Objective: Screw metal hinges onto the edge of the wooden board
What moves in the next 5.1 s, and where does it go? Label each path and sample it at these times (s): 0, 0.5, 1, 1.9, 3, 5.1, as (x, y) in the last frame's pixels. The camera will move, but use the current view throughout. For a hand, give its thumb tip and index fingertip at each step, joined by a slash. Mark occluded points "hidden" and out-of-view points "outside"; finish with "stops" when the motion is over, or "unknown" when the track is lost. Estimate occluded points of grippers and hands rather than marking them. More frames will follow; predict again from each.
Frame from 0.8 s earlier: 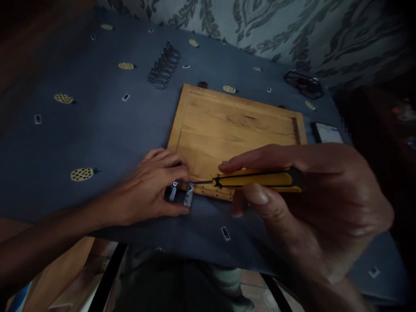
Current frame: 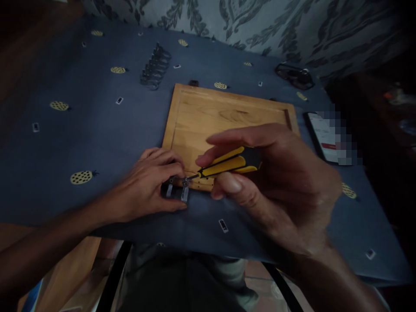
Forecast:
yellow and black screwdriver: (220, 166) (219, 161) (218, 160) (220, 164) (216, 166) (280, 153)
right hand: (208, 171)/(210, 146) (189, 168)/(218, 165) (188, 170)/(210, 161) (188, 171)/(213, 167) (188, 182)/(202, 174) (239, 161)/(241, 160)

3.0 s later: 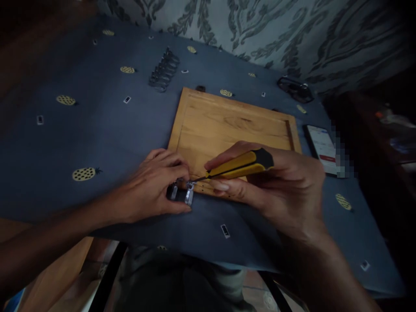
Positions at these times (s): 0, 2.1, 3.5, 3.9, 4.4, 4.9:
yellow and black screwdriver: (229, 169) (295, 161) (258, 167) (248, 168) (236, 172) (235, 172)
right hand: (199, 184)/(212, 177) (250, 166)/(254, 165) (216, 170)/(223, 173) (211, 171)/(219, 174) (190, 176)/(217, 182) (192, 175)/(214, 169)

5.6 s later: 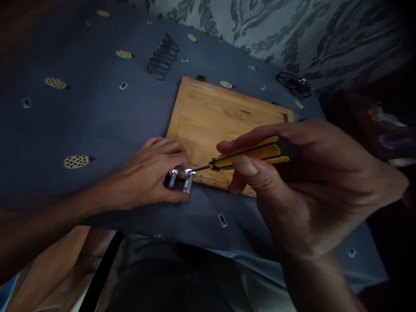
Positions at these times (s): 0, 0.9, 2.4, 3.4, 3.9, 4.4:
yellow and black screwdriver: (238, 158) (238, 154) hidden (245, 150) (254, 156) hidden
right hand: (221, 155)/(235, 147) (208, 153)/(241, 153) unknown

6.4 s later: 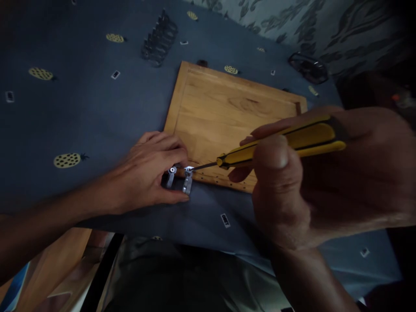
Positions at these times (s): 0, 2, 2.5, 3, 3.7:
yellow and black screwdriver: (252, 153) hidden (259, 161) (254, 157) (245, 151)

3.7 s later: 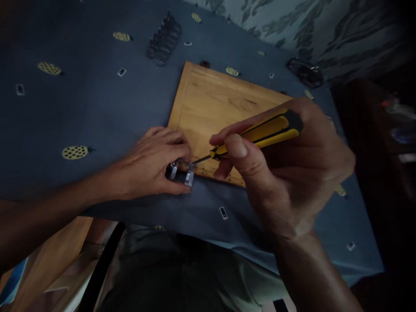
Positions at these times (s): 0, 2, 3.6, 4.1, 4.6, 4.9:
yellow and black screwdriver: (246, 141) (260, 144) hidden hidden hidden (255, 159)
left hand: (187, 181)/(185, 168) (189, 183)/(188, 167) (173, 142)/(177, 145) (171, 144)/(177, 150) (175, 146)/(176, 154) (177, 148)/(177, 155)
right hand: (218, 137)/(231, 147) (226, 148)/(226, 139) unknown

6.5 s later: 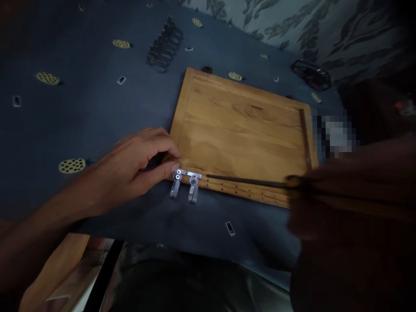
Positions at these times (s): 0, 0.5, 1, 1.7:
yellow and black screwdriver: hidden hidden (276, 189) (269, 197)

